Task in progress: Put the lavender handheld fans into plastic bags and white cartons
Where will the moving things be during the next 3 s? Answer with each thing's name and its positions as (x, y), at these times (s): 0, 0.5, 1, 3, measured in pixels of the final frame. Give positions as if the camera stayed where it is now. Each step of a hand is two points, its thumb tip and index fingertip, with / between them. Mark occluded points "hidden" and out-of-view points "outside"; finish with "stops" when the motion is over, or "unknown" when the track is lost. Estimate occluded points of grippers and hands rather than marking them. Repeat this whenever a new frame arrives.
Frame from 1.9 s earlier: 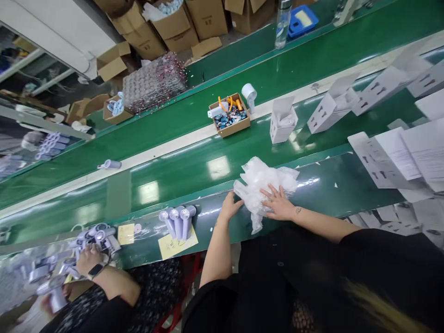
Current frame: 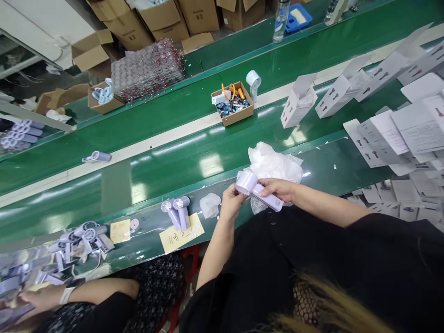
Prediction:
lavender handheld fan: (258, 191) (271, 201) (279, 199) hidden
left hand: (247, 190)/(240, 192) (249, 185)/(251, 187) (259, 202)/(260, 197) (190, 213)/(187, 218)
right hand: (262, 196)/(253, 189) (271, 208)/(258, 187) (279, 201)/(274, 193) unknown

